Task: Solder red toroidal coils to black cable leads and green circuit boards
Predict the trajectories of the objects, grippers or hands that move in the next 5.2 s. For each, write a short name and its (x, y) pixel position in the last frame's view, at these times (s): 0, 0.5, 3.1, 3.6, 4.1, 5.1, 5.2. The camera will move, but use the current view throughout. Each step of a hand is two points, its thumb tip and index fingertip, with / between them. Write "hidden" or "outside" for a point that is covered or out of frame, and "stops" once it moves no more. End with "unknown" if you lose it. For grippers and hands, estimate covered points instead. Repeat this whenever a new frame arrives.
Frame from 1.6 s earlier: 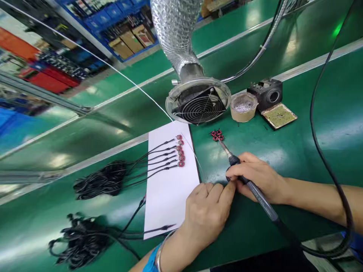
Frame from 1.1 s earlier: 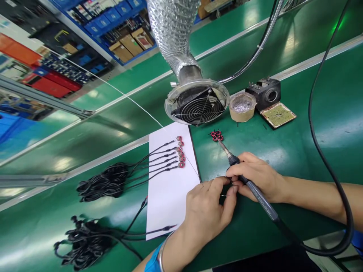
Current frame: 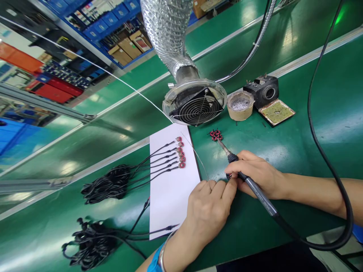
soldering iron: (250, 183) (250, 183) hidden hidden (256, 185) (254, 168) (254, 169)
bundled black cable: hidden hidden hidden (119, 249) outside (135, 229) (135, 229)
left hand: (229, 186)/(235, 182) (224, 184)/(228, 185) (82, 237)/(102, 224) (120, 253)/(125, 252) (96, 258)/(103, 255) (227, 171)/(232, 182) (227, 172)/(231, 182)

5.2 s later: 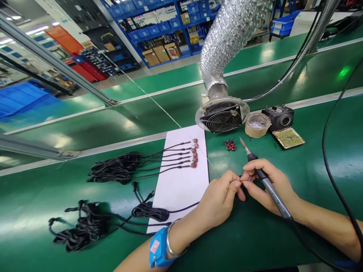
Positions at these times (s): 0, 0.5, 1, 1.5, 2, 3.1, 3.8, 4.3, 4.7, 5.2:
soldering iron: (267, 181) (262, 185) (258, 194) (262, 188) (254, 205) (294, 198) (291, 203) (289, 204) (289, 206) (288, 208)
left hand: (240, 180)/(241, 191) (238, 192)/(242, 191) (234, 189)/(236, 194) (239, 192)/(234, 200) (238, 202)/(239, 209) (232, 186)/(233, 192) stops
right hand: (245, 182)/(245, 171) (246, 189)/(243, 180) (238, 190)/(241, 186) (242, 191)/(242, 185) (239, 196)/(230, 197) (281, 196)/(268, 179) (272, 196)/(261, 190) (271, 198)/(258, 191) (271, 202)/(258, 195) (273, 204)/(258, 196)

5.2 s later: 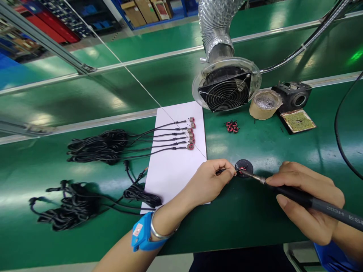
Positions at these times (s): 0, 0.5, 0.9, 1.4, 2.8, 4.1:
soldering iron: (305, 199) (305, 196) (264, 188) (267, 187) (309, 219) (309, 219)
right hand: (283, 193)/(268, 185) (284, 191)/(272, 179) (246, 175)/(235, 174) (249, 175)/(240, 172) (287, 208)/(269, 197) (287, 208)/(271, 197)

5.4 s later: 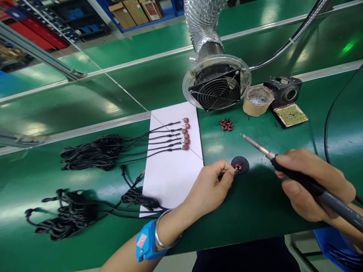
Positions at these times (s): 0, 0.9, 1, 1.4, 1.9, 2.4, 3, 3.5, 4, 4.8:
soldering iron: (309, 185) (258, 181) (259, 182) (260, 183) (259, 186) (314, 180) (307, 183) (308, 187) (309, 185) (288, 146)
bundled black cable: (140, 199) (137, 201) (137, 201) (138, 201) (142, 201) (145, 199) (148, 197) (149, 197) (149, 197) (146, 200)
left hand: (234, 169)/(232, 179) (234, 171)/(231, 184) (233, 171)/(231, 183) (235, 168)/(231, 180) (241, 173)/(234, 179) (238, 164)/(234, 171) (238, 165)/(234, 172) (239, 165)/(235, 173) (239, 164)/(234, 172) (237, 166)/(231, 174)
right hand: (280, 181)/(280, 157) (241, 172)/(232, 174) (243, 172)/(232, 174) (244, 172)/(233, 171) (245, 176)/(231, 178) (287, 175)/(276, 163) (281, 178)/(270, 172) (284, 184)/(270, 175) (286, 182)/(272, 173) (270, 143)/(264, 131)

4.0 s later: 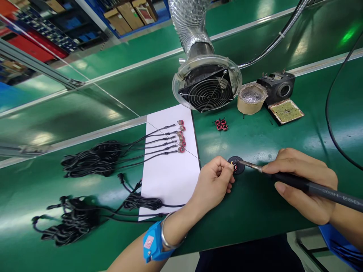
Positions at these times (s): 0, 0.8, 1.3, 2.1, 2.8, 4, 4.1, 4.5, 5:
soldering iron: (302, 184) (282, 144) (252, 174) (268, 169) (273, 166) (263, 173) (263, 174) (266, 173) (264, 171)
bundled black cable: (143, 202) (141, 204) (139, 204) (130, 210) (125, 211) (130, 208) stops
red toroidal coil: (235, 167) (235, 167) (233, 170) (245, 180) (244, 181) (244, 185) (244, 185) (245, 184) (247, 182)
left hand: (234, 164)/(230, 173) (232, 167)/(227, 175) (234, 179)/(228, 182) (235, 182)/(237, 186) (229, 186)/(234, 188) (232, 187)/(236, 191) (232, 188)/(236, 191) (231, 187)/(237, 188) (232, 188)/(239, 188)
right hand: (280, 181)/(265, 173) (264, 142)/(258, 129) (241, 170)/(233, 168) (246, 176)/(244, 167) (251, 177)/(245, 161) (246, 180)/(234, 165) (246, 179)/(234, 165) (245, 181)/(235, 167) (246, 181)/(238, 165)

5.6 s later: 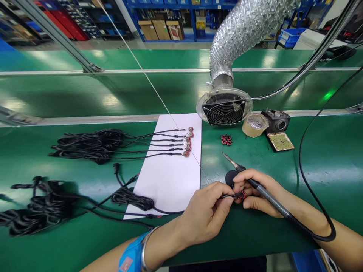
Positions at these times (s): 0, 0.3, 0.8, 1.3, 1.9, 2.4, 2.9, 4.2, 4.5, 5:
soldering iron: (260, 189) (260, 188) (260, 191) (262, 188) (262, 189) (262, 188) (263, 188) hidden (252, 176) (186, 172)
bundled black cable: (133, 199) (131, 199) (132, 199) (133, 199) (133, 200) (133, 199) (132, 199) (136, 201) (84, 193) (69, 154)
red toroidal coil: (240, 196) (242, 196) (246, 196) (250, 195) (249, 194) (244, 194) (246, 193) hidden hidden hidden
left hand: (228, 198)/(233, 199) (228, 199)/(233, 201) (229, 200)/(234, 200) (230, 203)/(233, 200) (232, 205)/(235, 203) (230, 200)/(234, 202) (230, 199)/(233, 201) (130, 208)/(142, 194) (77, 200)/(88, 187) (70, 147)/(76, 139)
right hand: (243, 204)/(236, 184) (242, 204)/(234, 182) (242, 203)/(237, 190) (244, 199)/(236, 181) (240, 202)/(234, 181) (247, 199)/(236, 181) (244, 194)/(241, 183) unknown

